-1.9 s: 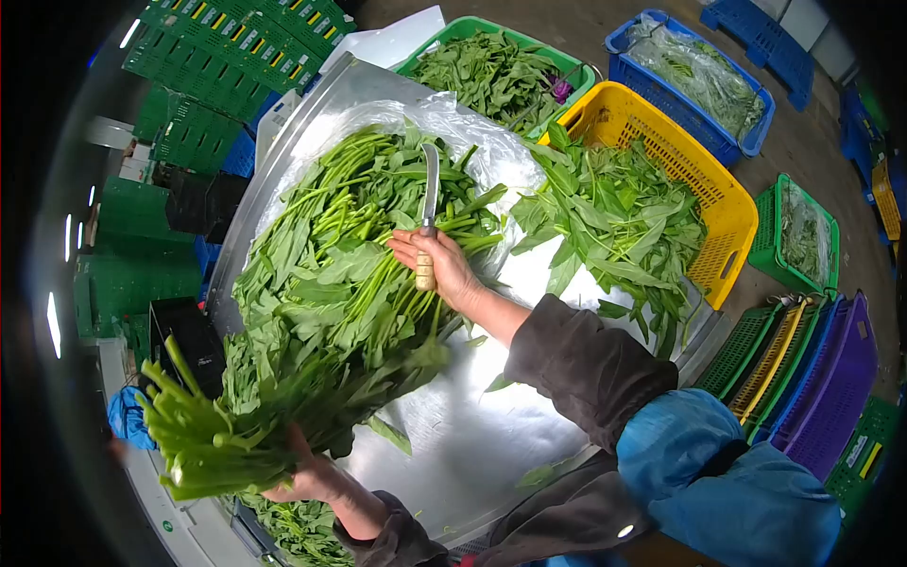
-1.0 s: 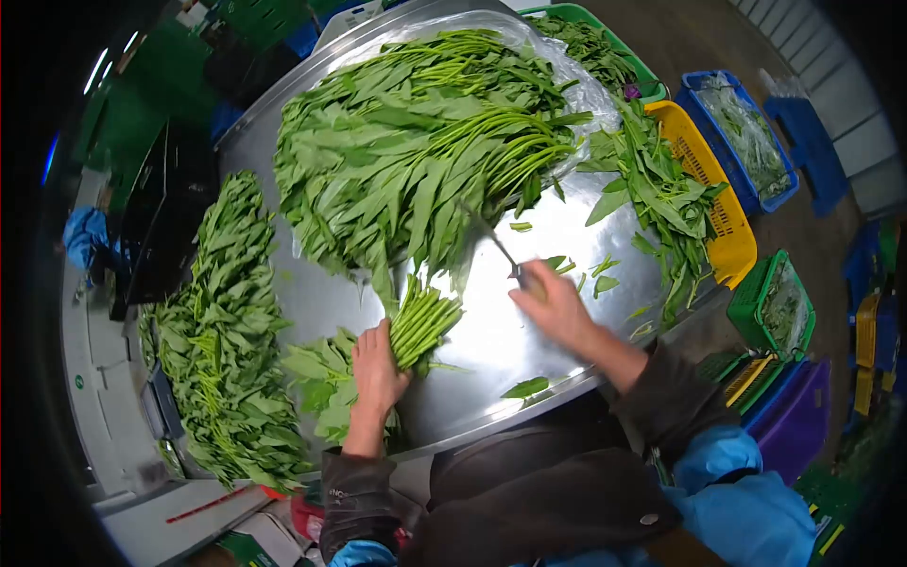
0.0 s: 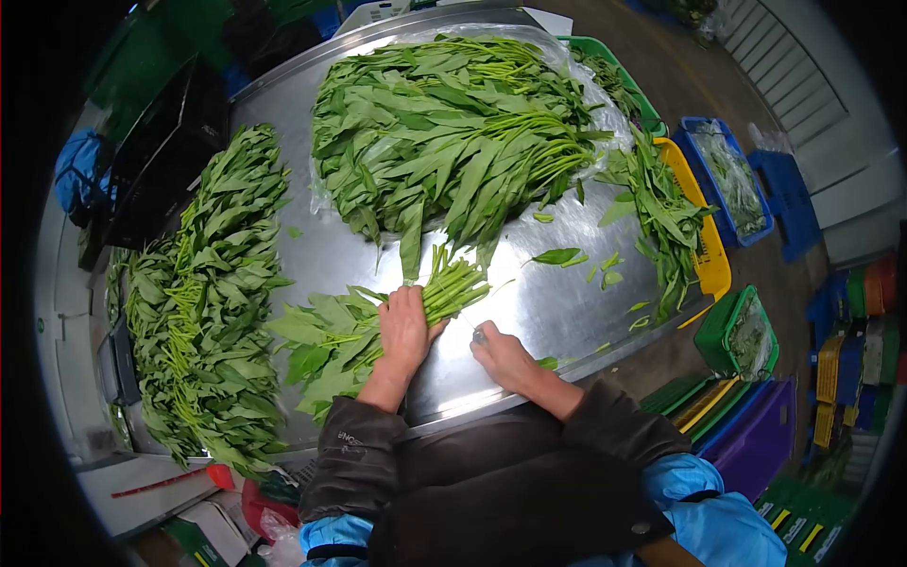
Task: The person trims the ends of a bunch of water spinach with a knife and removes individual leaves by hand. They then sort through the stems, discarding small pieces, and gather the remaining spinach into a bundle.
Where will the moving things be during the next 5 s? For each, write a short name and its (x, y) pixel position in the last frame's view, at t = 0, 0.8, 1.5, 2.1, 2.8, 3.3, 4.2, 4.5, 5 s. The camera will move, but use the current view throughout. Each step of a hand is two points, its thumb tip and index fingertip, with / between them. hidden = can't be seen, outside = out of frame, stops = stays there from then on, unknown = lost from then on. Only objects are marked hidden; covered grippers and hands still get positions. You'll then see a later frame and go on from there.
bunch of water spinach: (376, 323) (374, 335) (358, 339) (371, 339) (377, 345) (377, 332) (386, 335) (362, 333) (374, 341)
curved knife with wooden handle: (479, 335) (550, 312) (549, 276) stops
leafy spinach sprig: hidden hidden hidden (529, 232) (554, 263) stops
left hand: (442, 323)/(421, 292) (455, 329)/(417, 280) (352, 350)/(323, 324) (393, 356)/(363, 323) (360, 398)/(324, 361) (358, 387)/(321, 348) (307, 385)/(334, 341) (280, 393)/(293, 359) (288, 391)/(304, 363)
right hand: (474, 347)/(482, 337) (545, 325)/(551, 311) (377, 344)/(376, 322) (533, 252)/(537, 246) (378, 374)/(379, 382) (396, 400)/(396, 408) (507, 339)/(499, 340) (483, 286)/(468, 266) (483, 281)/(490, 265)

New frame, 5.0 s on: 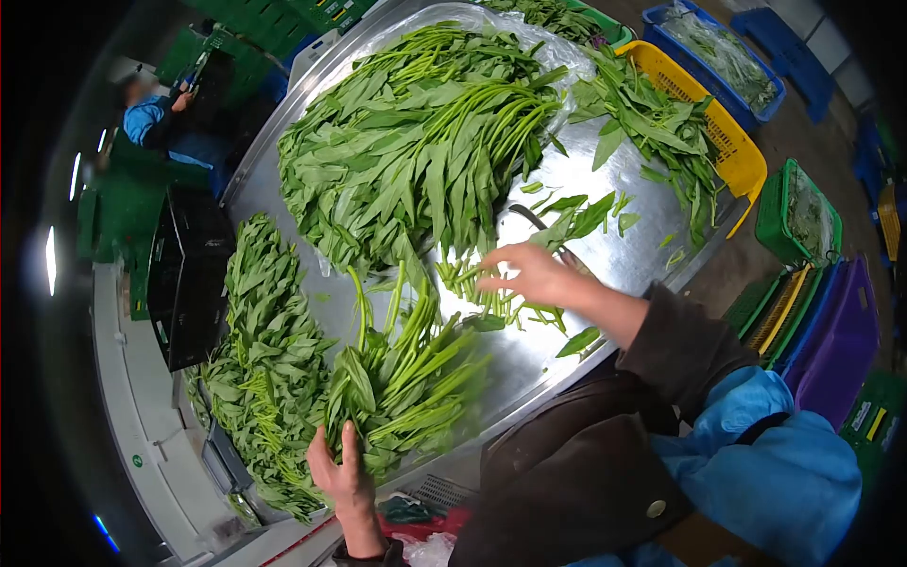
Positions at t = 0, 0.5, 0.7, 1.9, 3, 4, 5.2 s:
bunch of water spinach: (400, 380) (418, 383) (428, 391) (451, 406) (442, 407) (444, 410) (432, 379)
left hand: (345, 444)/(342, 422) (361, 441)/(357, 422) (368, 446)/(361, 423) (388, 443)/(392, 433) (379, 450)/(370, 443) (392, 449)/(375, 435) (396, 446)/(360, 415)
right hand: (478, 288)/(486, 264) (453, 316)/(444, 282) (466, 345)/(446, 327) (456, 325)/(470, 309) (489, 254)/(489, 274) (452, 351)/(406, 324) (485, 369)/(459, 364)

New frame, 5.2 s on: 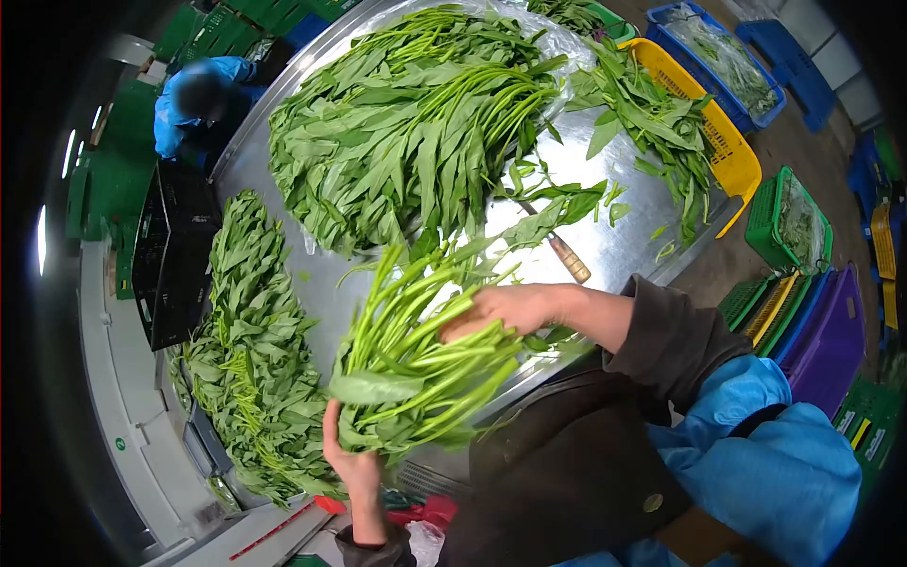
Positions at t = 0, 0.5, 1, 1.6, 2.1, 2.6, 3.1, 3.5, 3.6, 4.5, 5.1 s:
bunch of water spinach: (414, 361) (390, 359) (390, 361) (381, 361) (371, 366) (386, 369) (398, 362) (411, 354) (402, 358) (359, 359) (372, 363)
left hand: (374, 429)/(339, 395) (364, 444)/(332, 398) (367, 447)/(334, 406) (359, 437)/(323, 400) (356, 438)/(321, 405) (366, 440)/(329, 407) (386, 435)/(347, 394) (392, 434)/(361, 394) (389, 437)/(362, 401) (369, 442)/(361, 405) (382, 443)/(373, 408)
right hand: (469, 350)/(442, 345) (501, 258)/(480, 210) (468, 250)/(477, 229) (442, 347)/(438, 344) (510, 263)/(495, 237) (446, 307)/(439, 303) (432, 356)/(427, 343) (486, 235)/(483, 225) (509, 210)/(510, 198) (432, 299)/(444, 271) (431, 279)/(437, 285)

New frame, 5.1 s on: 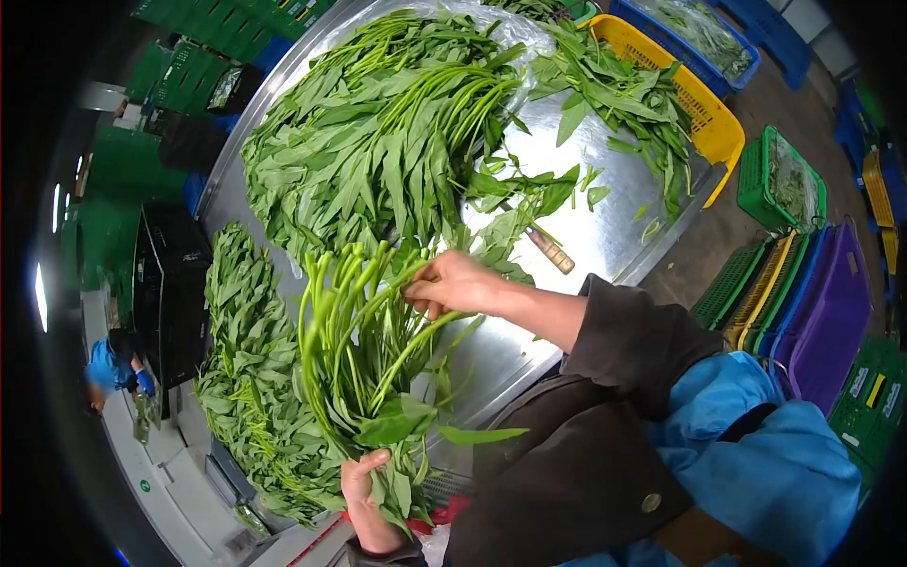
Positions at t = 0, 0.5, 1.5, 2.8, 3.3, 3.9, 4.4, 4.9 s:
bunch of water spinach: (366, 380) (363, 381) (380, 377) (346, 389) (345, 387) (347, 395) (333, 412) (354, 396)
left hand: (384, 456)/(373, 422) (381, 457)/(373, 426) (399, 451)/(391, 419) (373, 461)/(382, 433) (369, 463)/(375, 434) (374, 475)/(373, 437) (371, 481)/(363, 453) (402, 469)/(369, 435)
right hand: (408, 292)/(417, 296) (409, 286)/(419, 294) (505, 183)/(496, 186) (447, 314)/(444, 312) (444, 339)/(451, 353) (472, 334)/(456, 313) (480, 322)/(465, 309) (380, 313)/(383, 334)

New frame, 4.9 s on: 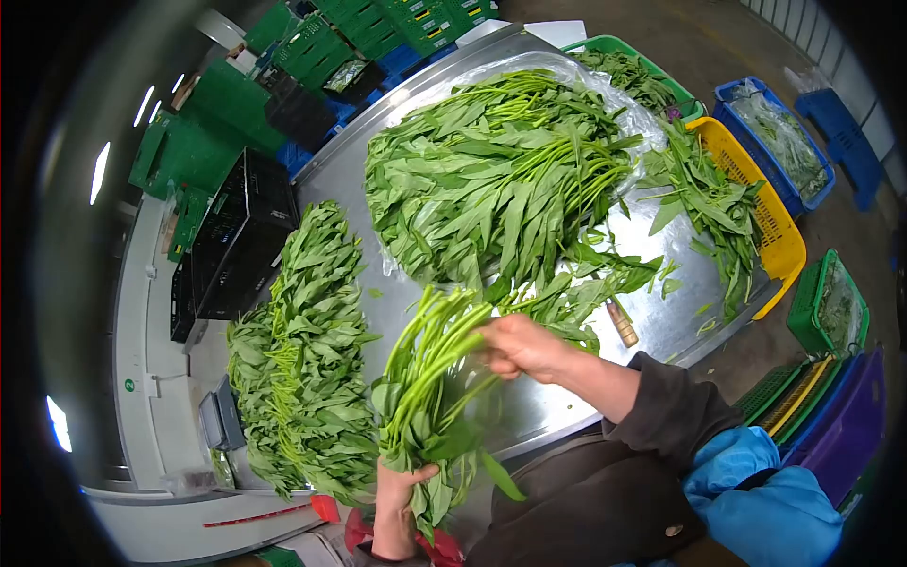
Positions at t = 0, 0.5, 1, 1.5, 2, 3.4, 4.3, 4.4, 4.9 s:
bunch of water spinach: (425, 390) (448, 392) (464, 390) (470, 391) (476, 399) (443, 405) (452, 405) (439, 413) (327, 429)
left hand: (437, 469)/(416, 430) (445, 453)/(429, 426) (441, 455)/(425, 423) (432, 449)/(411, 415) (435, 454)/(417, 417) (420, 458)/(397, 421) (420, 461)/(396, 423) (407, 468)/(383, 431) (318, 485)/(293, 458)
right hand: (483, 326)/(476, 345) (473, 383)/(464, 366) (521, 340)/(524, 324) (525, 363)/(517, 358) (582, 300)/(569, 301) (477, 384)/(484, 379) (536, 334)/(549, 352) (559, 309)/(570, 327) (447, 426)/(424, 415)

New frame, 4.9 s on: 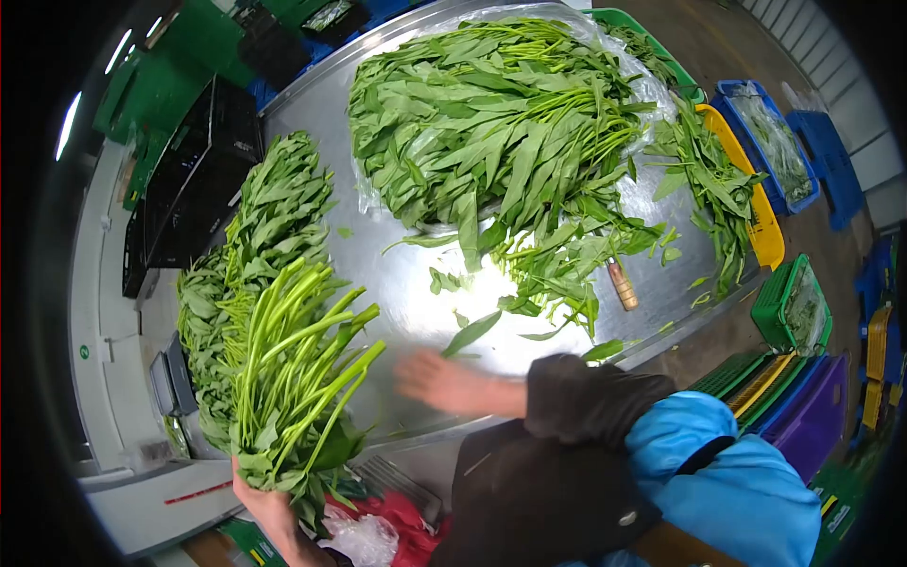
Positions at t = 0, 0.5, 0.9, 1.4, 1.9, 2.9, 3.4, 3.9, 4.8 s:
bunch of water spinach: (295, 397) (334, 355) (426, 328) (403, 342) (393, 345) (393, 345) (390, 344) (392, 344) (397, 345)
cut spinach stem ends: (546, 276) (546, 276) (603, 279) (578, 265) stops
left hand: (288, 469)/(255, 436) (309, 424)/(282, 385) (370, 370)/(363, 324) (368, 415)/(354, 334) (380, 409)/(343, 393) (450, 397)/(439, 392) (449, 371)/(449, 365) (448, 380)/(446, 374) (442, 378)/(444, 376)
right hand: (429, 389)/(403, 376) (453, 300)/(440, 278) (569, 304)/(564, 280) (543, 292)/(540, 294) (471, 401)/(463, 397) (488, 347)/(484, 341) (473, 356)/(448, 350) (458, 365)/(439, 359) (478, 380)/(484, 386)

